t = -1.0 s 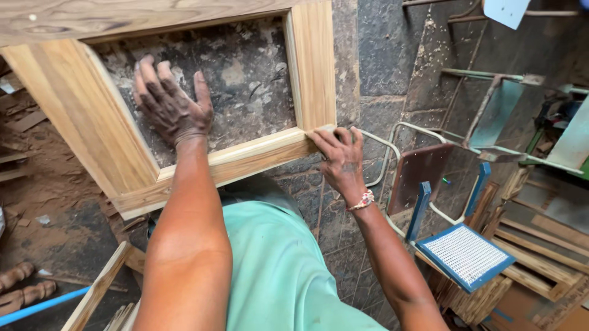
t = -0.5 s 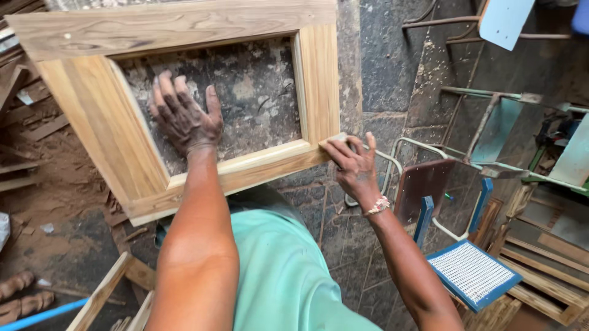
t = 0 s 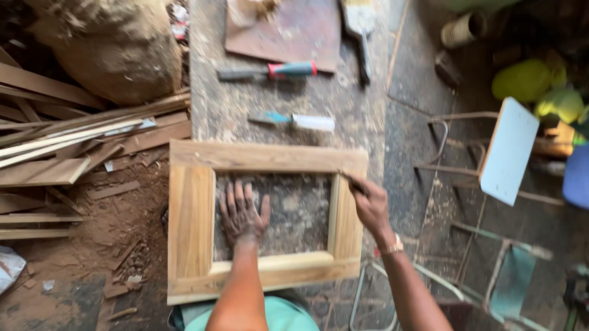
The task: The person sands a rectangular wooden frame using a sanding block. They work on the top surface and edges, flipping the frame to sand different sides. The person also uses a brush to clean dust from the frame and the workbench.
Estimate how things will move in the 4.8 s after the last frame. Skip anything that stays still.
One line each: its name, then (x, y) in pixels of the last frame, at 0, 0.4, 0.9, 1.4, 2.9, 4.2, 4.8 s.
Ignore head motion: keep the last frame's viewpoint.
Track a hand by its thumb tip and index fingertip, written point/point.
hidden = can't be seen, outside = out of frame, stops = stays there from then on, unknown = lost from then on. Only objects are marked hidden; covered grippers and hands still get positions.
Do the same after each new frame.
small tan sanding block: (346, 177) (295, 15) (292, 4) (364, 170) (357, 159) (269, 175) (178, 163)
right hand: (353, 186)/(347, 172) (311, 17)/(298, 16) (310, 7)/(296, 5) (376, 178)/(367, 166) (366, 170)/(351, 163) (278, 188)/(270, 171) (191, 187)/(170, 170)

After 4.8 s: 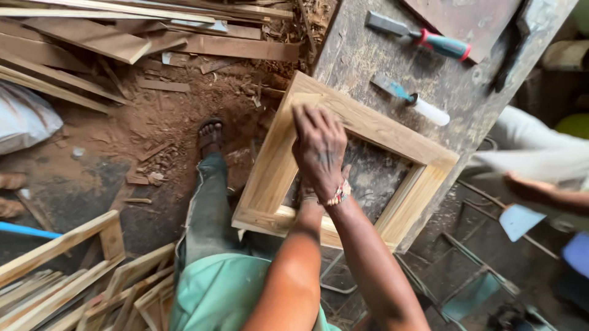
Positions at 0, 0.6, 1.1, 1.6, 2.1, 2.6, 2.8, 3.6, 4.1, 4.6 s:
small tan sanding block: (300, 107) (324, 101) (340, 118) (375, 127) (336, 118) (366, 126) (307, 115) (394, 250) (386, 259) (384, 254)
right hand: (302, 135)/(290, 110) (330, 115)/(317, 99) (344, 136)/(336, 110) (370, 137)/(366, 117) (338, 141)/(334, 117) (363, 138)/(359, 120) (310, 142)/(315, 117) (392, 270)/(396, 256) (394, 263)/(386, 255) (388, 262)/(380, 253)

